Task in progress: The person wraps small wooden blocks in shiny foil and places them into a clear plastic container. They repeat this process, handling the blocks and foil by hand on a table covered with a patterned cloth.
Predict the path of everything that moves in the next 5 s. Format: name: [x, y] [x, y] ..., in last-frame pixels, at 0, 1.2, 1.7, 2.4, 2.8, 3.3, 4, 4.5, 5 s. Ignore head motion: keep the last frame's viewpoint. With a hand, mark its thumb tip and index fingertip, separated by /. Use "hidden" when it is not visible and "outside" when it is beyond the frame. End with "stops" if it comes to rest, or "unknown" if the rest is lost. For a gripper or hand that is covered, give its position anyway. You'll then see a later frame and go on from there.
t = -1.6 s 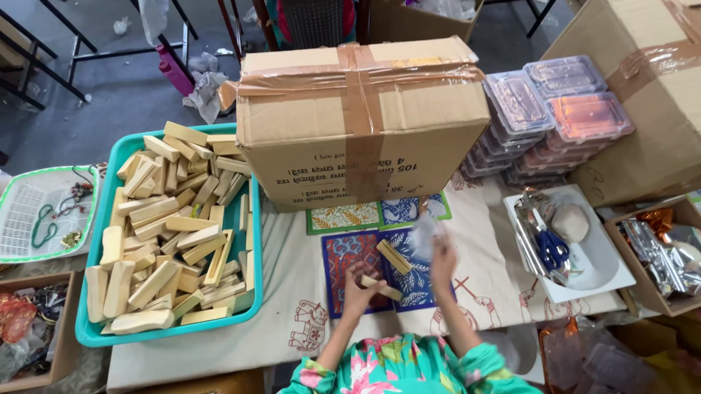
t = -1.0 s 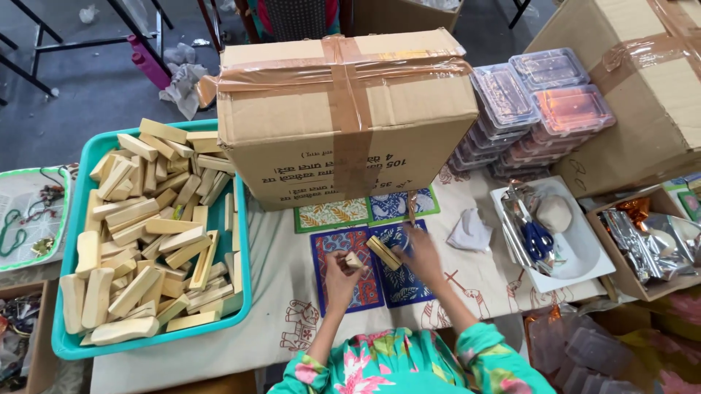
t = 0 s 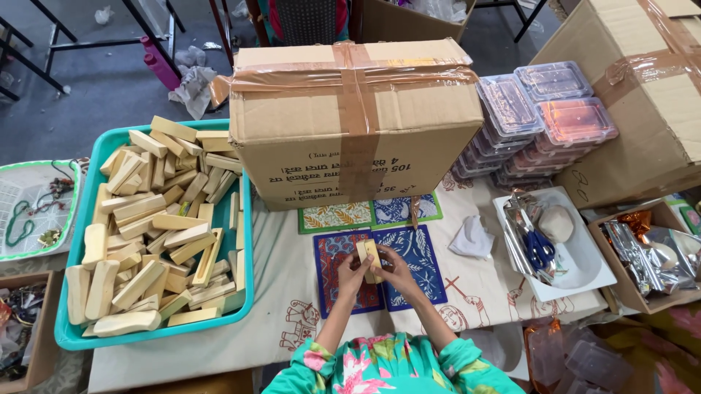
white cloth: [471, 239] [464, 234] [458, 188] stops
silver and orange foil sheet: hidden hidden hidden hidden hidden hidden hidden [522, 224] [532, 235]
left hand: [371, 256]/[366, 252] [374, 276]/[374, 247] [363, 274]/[365, 255] [368, 270]/[367, 252] [366, 272]/[367, 252] [363, 271]/[361, 251] [363, 268]/[362, 251] [363, 266]/[351, 249] [369, 287]/[359, 275]
right hand: [372, 266]/[375, 245] [461, 245]/[464, 235] [426, 215]/[443, 198] [390, 268]/[382, 247] [390, 268]/[385, 248] [388, 267]/[385, 248] [394, 266]/[397, 241] [510, 254]/[523, 242] [550, 244]/[550, 243]

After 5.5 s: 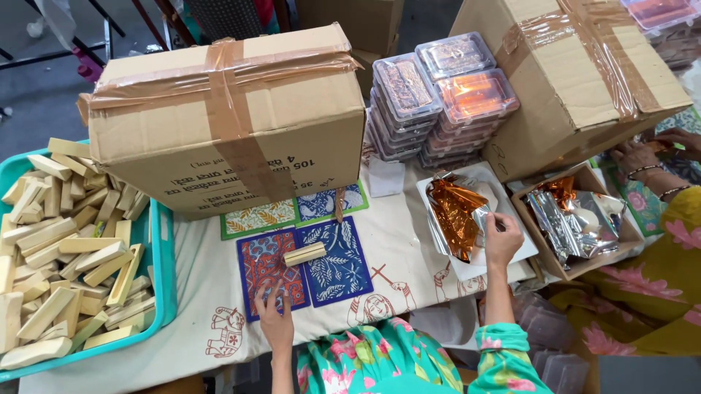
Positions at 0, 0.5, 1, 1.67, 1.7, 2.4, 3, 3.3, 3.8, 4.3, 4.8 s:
silver and orange foil sheet: [462, 213] [466, 210] [468, 205] [361, 226] [353, 237] [296, 266] [290, 269] [296, 249] [332, 251] [306, 244] [304, 251]
blue-handled scissors: [464, 229] [464, 229] [464, 229] [464, 229] [464, 229] [464, 229] [464, 229] [464, 229] [464, 229] [472, 244] [493, 237]
left hand: [286, 294]/[280, 281] [289, 291]/[284, 279] [291, 289]/[286, 277] [295, 275]/[312, 268] [293, 273]/[314, 267] [301, 283]/[293, 266] [280, 261]/[286, 261] [261, 247]/[267, 249] [286, 247]/[277, 253] [284, 256]/[278, 254] [278, 264]/[273, 262]
right hand: [490, 213]/[494, 214] [497, 210]/[499, 209] [500, 209]/[501, 208] [355, 264]/[352, 258] [343, 273]/[339, 269] [310, 276]/[321, 253] [325, 263]/[315, 266] [335, 246]/[332, 248] [380, 232]/[379, 231] [478, 229]/[495, 227] [481, 246]/[496, 223]

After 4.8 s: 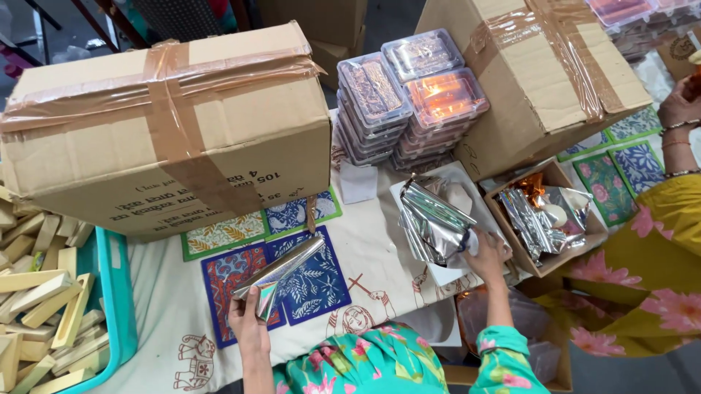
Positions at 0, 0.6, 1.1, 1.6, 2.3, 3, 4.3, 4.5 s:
silver and orange foil sheet: [279, 274] [277, 271] [273, 274] [263, 277] [254, 283] [242, 264] [249, 259] [248, 260]
blue-handled scissors: [471, 241] [489, 245] [519, 225] [430, 250] [421, 258] stops
left hand: [252, 290]/[246, 287] [252, 288]/[246, 282] [252, 287]/[246, 280] [249, 290]/[247, 284] [208, 278]/[211, 268] [247, 307]/[258, 282] [288, 301]/[281, 283] [265, 303]/[262, 296]
right hand: [460, 251]/[473, 227] [483, 268]/[508, 238] [499, 249]/[553, 233] [395, 248]/[408, 233] [276, 262]/[282, 234] [310, 240]/[311, 225] [282, 295]/[284, 274] [283, 294]/[282, 273]

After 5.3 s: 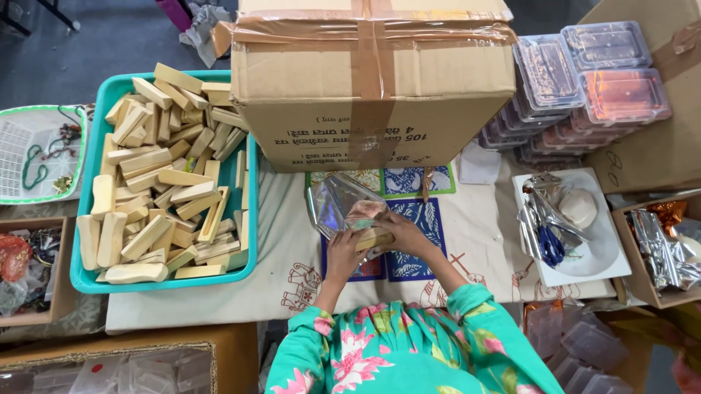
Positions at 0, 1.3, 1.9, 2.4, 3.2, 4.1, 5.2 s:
silver and orange foil sheet: [348, 212] [369, 204] [362, 216] [361, 215] [362, 210] stops
left hand: [367, 250]/[364, 229] [358, 248]/[353, 226] [369, 251]/[365, 227] [369, 251]/[364, 228] [371, 252]/[366, 225] [380, 257]/[379, 252] [367, 245]/[366, 239]
right hand: [377, 252]/[372, 223] [390, 240]/[390, 216] [385, 250]/[378, 224] [385, 247]/[381, 223] stops

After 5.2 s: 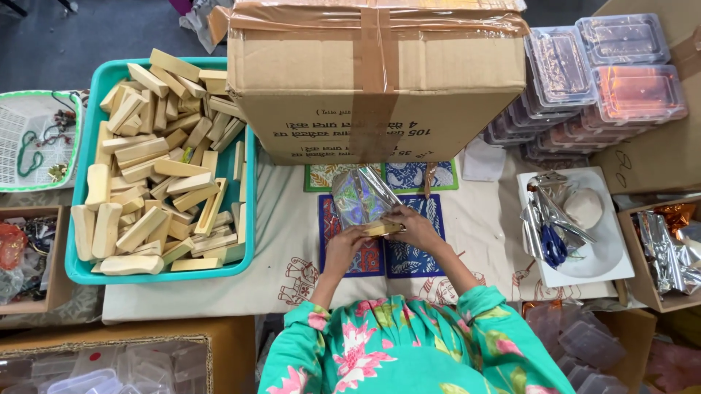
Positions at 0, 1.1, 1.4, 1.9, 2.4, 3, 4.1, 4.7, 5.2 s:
left hand: [368, 239]/[366, 233] [379, 242]/[380, 227] [379, 240]/[380, 225] [379, 232]/[377, 222] [375, 231]/[375, 212] [375, 231]/[376, 210] [373, 226]/[376, 207] [368, 229]/[373, 201] [346, 199]/[335, 189]
right hand: [390, 239]/[383, 216] [387, 230]/[384, 220] [387, 229]/[383, 221] [384, 223]/[385, 211] [388, 230]/[382, 210] [387, 231]/[385, 216] [392, 225]/[384, 200] stops

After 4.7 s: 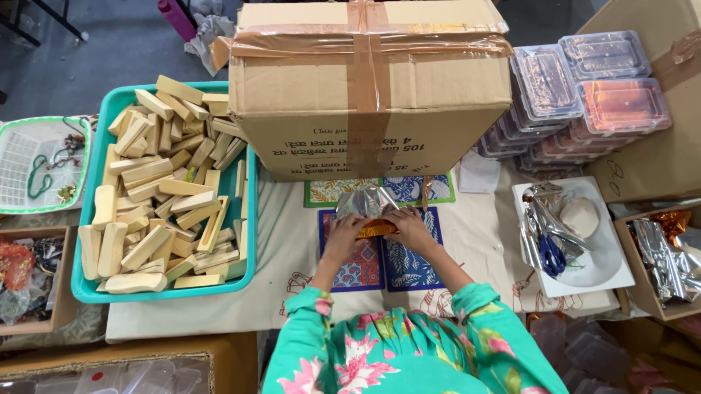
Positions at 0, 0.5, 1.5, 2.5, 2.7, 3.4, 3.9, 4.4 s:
silver and orange foil sheet: [368, 212] [367, 214] [374, 222] [378, 225] [377, 226] [371, 217] stops
left hand: [366, 243]/[371, 216] [344, 213]/[333, 205] [360, 222]/[352, 217] [369, 238]/[367, 216] [366, 239]/[366, 221] [365, 217]/[363, 211] [367, 227]/[363, 207] [366, 227]/[364, 208]
right hand: [387, 239]/[383, 217] [386, 238]/[382, 215] [384, 239]/[385, 209] [399, 228]/[384, 218] [396, 225]/[387, 218] [384, 213]/[383, 207] [384, 208]/[383, 203] [382, 227]/[383, 206]

